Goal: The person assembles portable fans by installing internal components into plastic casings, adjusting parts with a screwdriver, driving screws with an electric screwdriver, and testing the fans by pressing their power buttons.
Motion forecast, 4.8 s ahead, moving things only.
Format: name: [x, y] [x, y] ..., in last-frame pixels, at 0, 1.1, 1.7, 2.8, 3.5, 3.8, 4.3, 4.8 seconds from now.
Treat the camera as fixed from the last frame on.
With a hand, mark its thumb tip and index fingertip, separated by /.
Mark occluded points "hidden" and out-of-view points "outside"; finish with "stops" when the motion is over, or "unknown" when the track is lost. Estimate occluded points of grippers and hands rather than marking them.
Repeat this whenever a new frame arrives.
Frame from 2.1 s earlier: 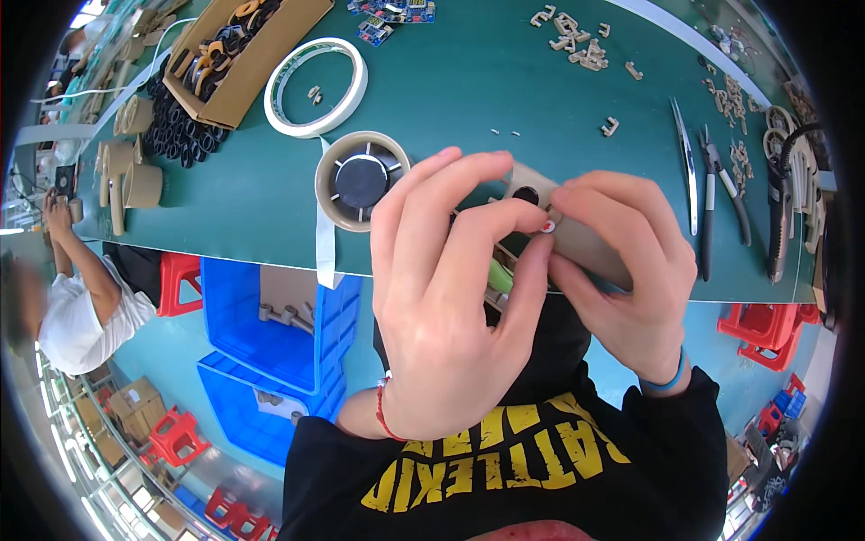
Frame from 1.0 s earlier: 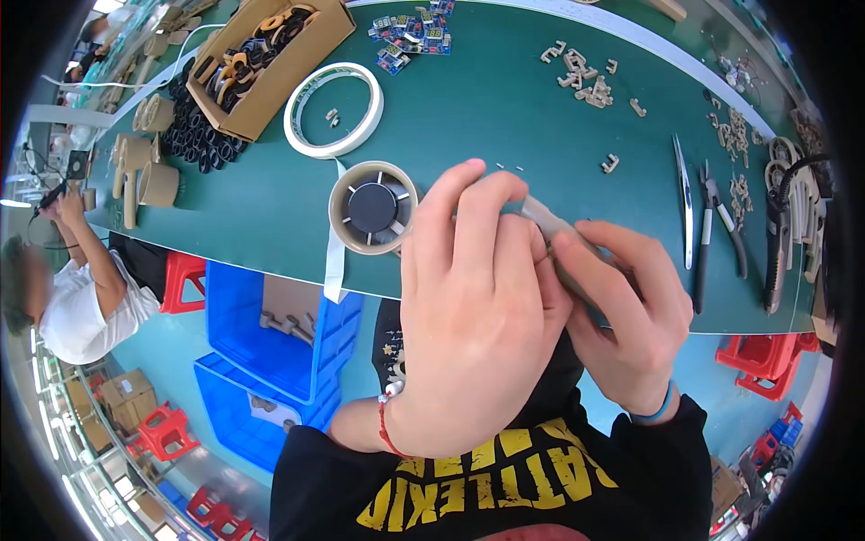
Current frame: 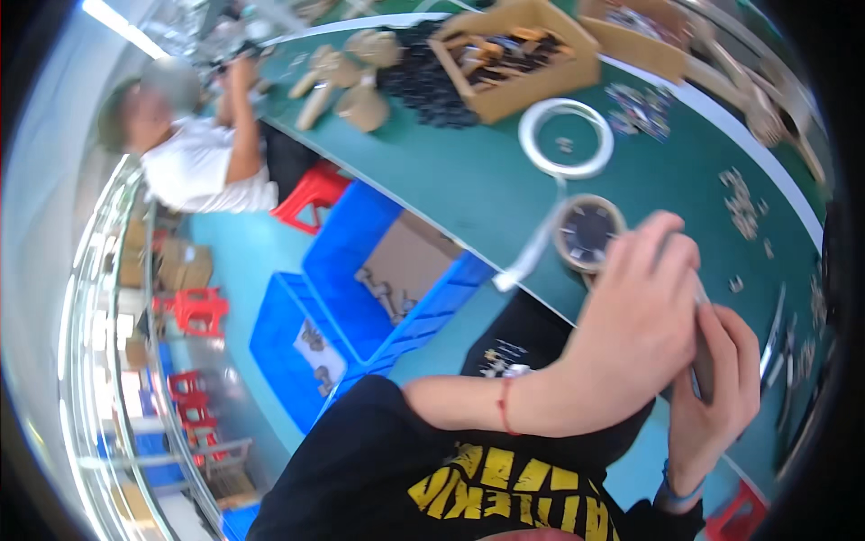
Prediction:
beige fan handle cover with dark window: [703, 345] [695, 329] [700, 310] [682, 329] [711, 333] [699, 341] [692, 349] [696, 348]
tiny white and pink sticker: hidden [688, 315] [684, 307] hidden hidden [714, 338] hidden hidden
left hand: [682, 326]/[683, 274] [660, 311]/[674, 304] [669, 300]/[674, 298] [652, 358]/[694, 302] [676, 360]/[724, 312] [674, 360]/[715, 304] [666, 364]/[708, 310] [675, 360]/[711, 319]
right hand: [693, 355]/[707, 311] [687, 339]/[706, 311] [686, 338]/[699, 307] [711, 350]/[714, 332] [709, 375]/[727, 340] [721, 346]/[731, 335] [716, 350]/[724, 330] [720, 340]/[724, 330]

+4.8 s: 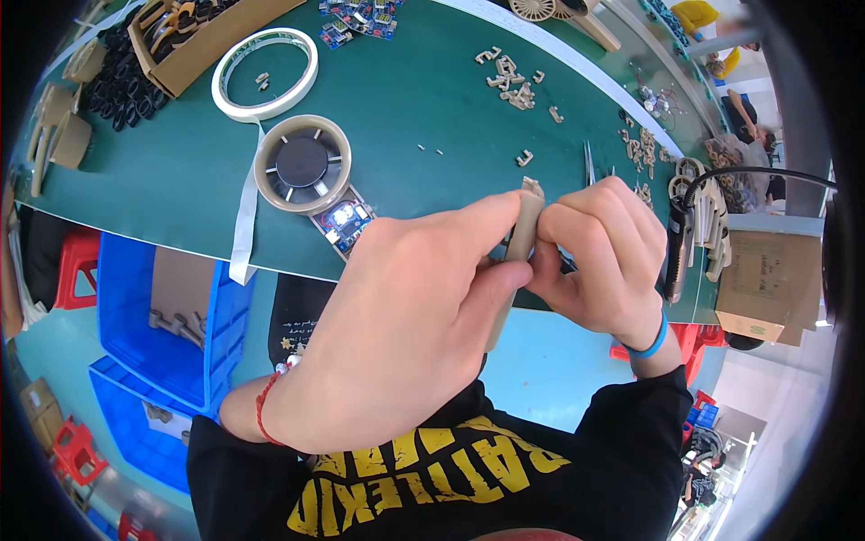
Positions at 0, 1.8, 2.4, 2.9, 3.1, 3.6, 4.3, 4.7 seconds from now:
beige fan handle cover with dark window: [518, 250] [491, 272] [456, 296] [510, 310] [501, 307] [502, 248] [478, 268] [474, 270]
left hand: [496, 275]/[524, 211] [496, 253]/[505, 205] [442, 243]/[437, 173] [512, 297]/[492, 226] [504, 301]/[519, 242] [493, 277]/[493, 238] [453, 279]/[465, 210] [462, 280]/[471, 220]
right hand: [544, 229]/[549, 219] [592, 300]/[593, 284] [554, 321]/[557, 321] [560, 308]/[576, 332] [550, 339]/[562, 355] [520, 262]/[532, 244] [480, 262]/[492, 236] [483, 265]/[496, 241]

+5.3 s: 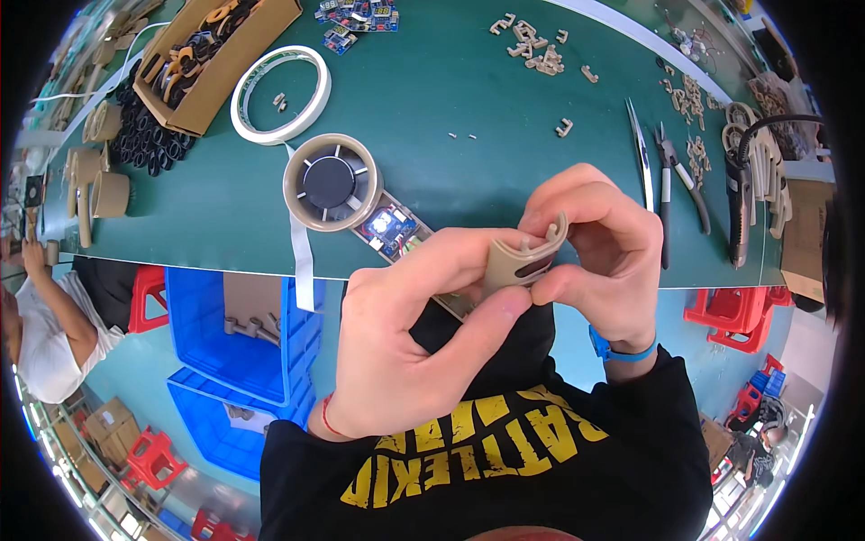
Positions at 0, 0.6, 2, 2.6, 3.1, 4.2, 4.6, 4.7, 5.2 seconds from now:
beige fan handle cover with dark window: [523, 266] [551, 277] [563, 274] [565, 252] [622, 182] [544, 187] stops
open beige fan body with circuit board and green battery: [378, 220] [378, 220] [378, 220] [378, 220] [397, 226] [400, 210] stops
left hand: [509, 297]/[523, 239] [534, 311]/[538, 226] [448, 300]/[508, 269] [441, 266]/[452, 227] [380, 199]/[356, 132] [381, 243]/[415, 173] [360, 245]/[406, 188] [362, 246]/[411, 187] [372, 243]/[418, 184]
right hand: [521, 298]/[531, 226] [589, 309]/[546, 193] [558, 284]/[572, 286] [557, 287]/[568, 240] [625, 202]/[631, 164] [467, 246]/[454, 218] [470, 240]/[456, 214] [467, 241]/[457, 201] [454, 272]/[462, 182]

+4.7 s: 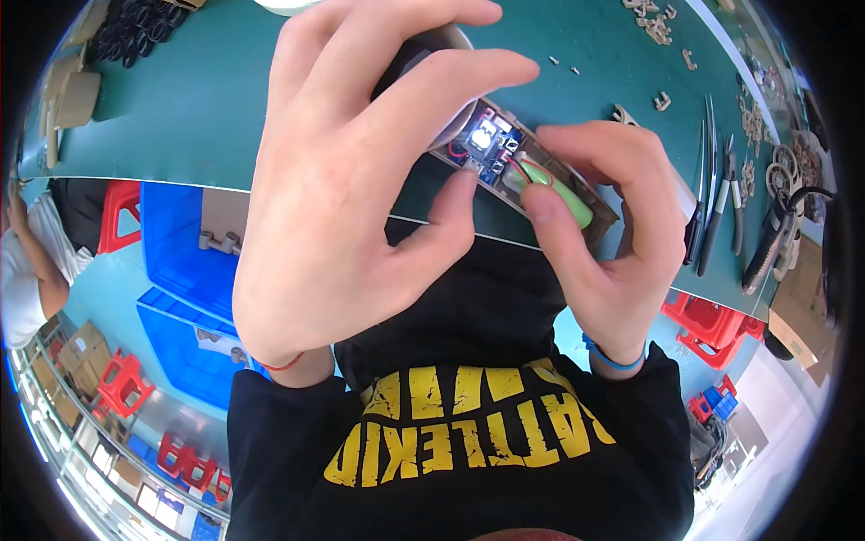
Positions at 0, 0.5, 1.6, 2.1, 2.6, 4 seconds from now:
open beige fan body with circuit board and green battery: [477, 133] [480, 137] [509, 158] [505, 157] [513, 164] [514, 161]
black-handled manual screwdriver: hidden hidden [772, 298] [674, 307] [660, 331] [667, 227]
left hand: [405, 171]/[509, 106] [421, 170]/[519, 106] [485, 209]/[557, 148] [452, 191]/[520, 114] [452, 202]/[528, 132] [455, 215]/[527, 136]
right hand: [541, 194]/[552, 142] [510, 226]/[555, 120] [803, 381]/[790, 306] unknown

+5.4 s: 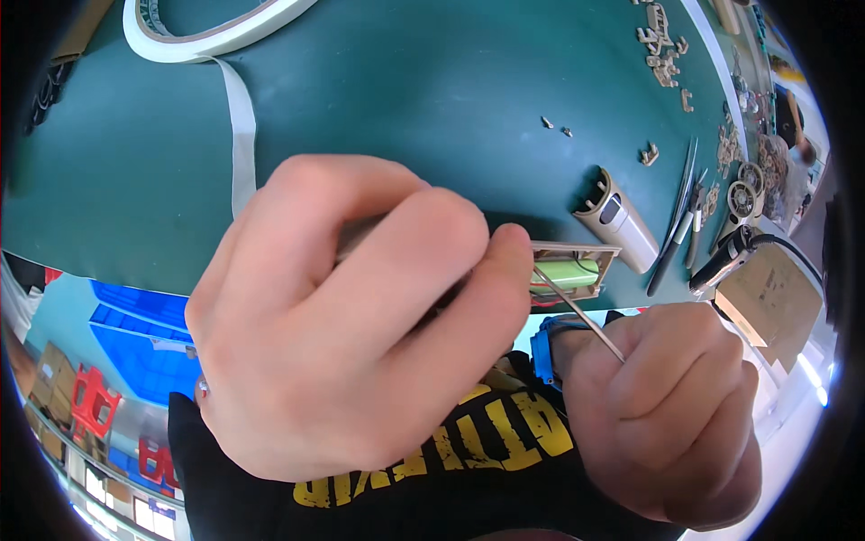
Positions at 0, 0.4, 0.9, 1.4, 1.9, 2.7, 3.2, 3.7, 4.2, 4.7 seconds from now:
open beige fan body with circuit board and green battery: [487, 268] [487, 262] [472, 268] [493, 270] [488, 285] [472, 247] [479, 259] [487, 255] [467, 253] [463, 242]
black-handled manual screwdriver: [624, 361] [623, 332] [603, 340] [618, 380] [632, 357] [614, 484] [599, 426] [696, 401] [701, 297] [697, 293]
black corded electric screwdriver: [724, 260] [724, 260] [724, 260] [724, 260] [724, 260] [724, 260] [724, 260] [724, 260] [724, 260] [721, 231]
left hand: [442, 311]/[496, 245] [441, 300]/[501, 236] [454, 302]/[456, 236] [490, 300]/[479, 244] [479, 311]/[488, 254] [428, 267]/[462, 219] [432, 285]/[464, 234] [428, 284]/[488, 241] [427, 276]/[480, 235] [428, 252]/[481, 225]
right hand: [652, 495]/[646, 445] [644, 443]/[641, 431] [680, 485]/[663, 461] [710, 501]/[679, 470] [687, 496]/[668, 465] [713, 478]/[648, 439] [697, 496]/[648, 434] [687, 523]/[681, 455] [654, 239]/[664, 220] [709, 231]/[716, 227]

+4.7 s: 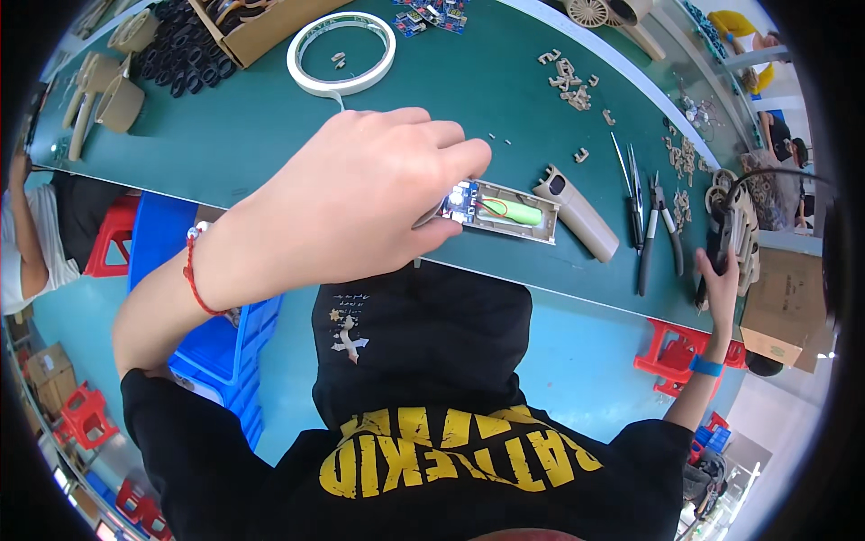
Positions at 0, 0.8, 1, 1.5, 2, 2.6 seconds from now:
black corded electric screwdriver: [716, 248] [656, 191] [628, 182] [614, 169] [709, 202] [695, 200]
right hand: [703, 250]/[711, 246] [811, 247]/[767, 112] [809, 259]/[743, 108] [792, 290]/[712, 144] [821, 249]/[798, 182] [763, 198]/[740, 155]

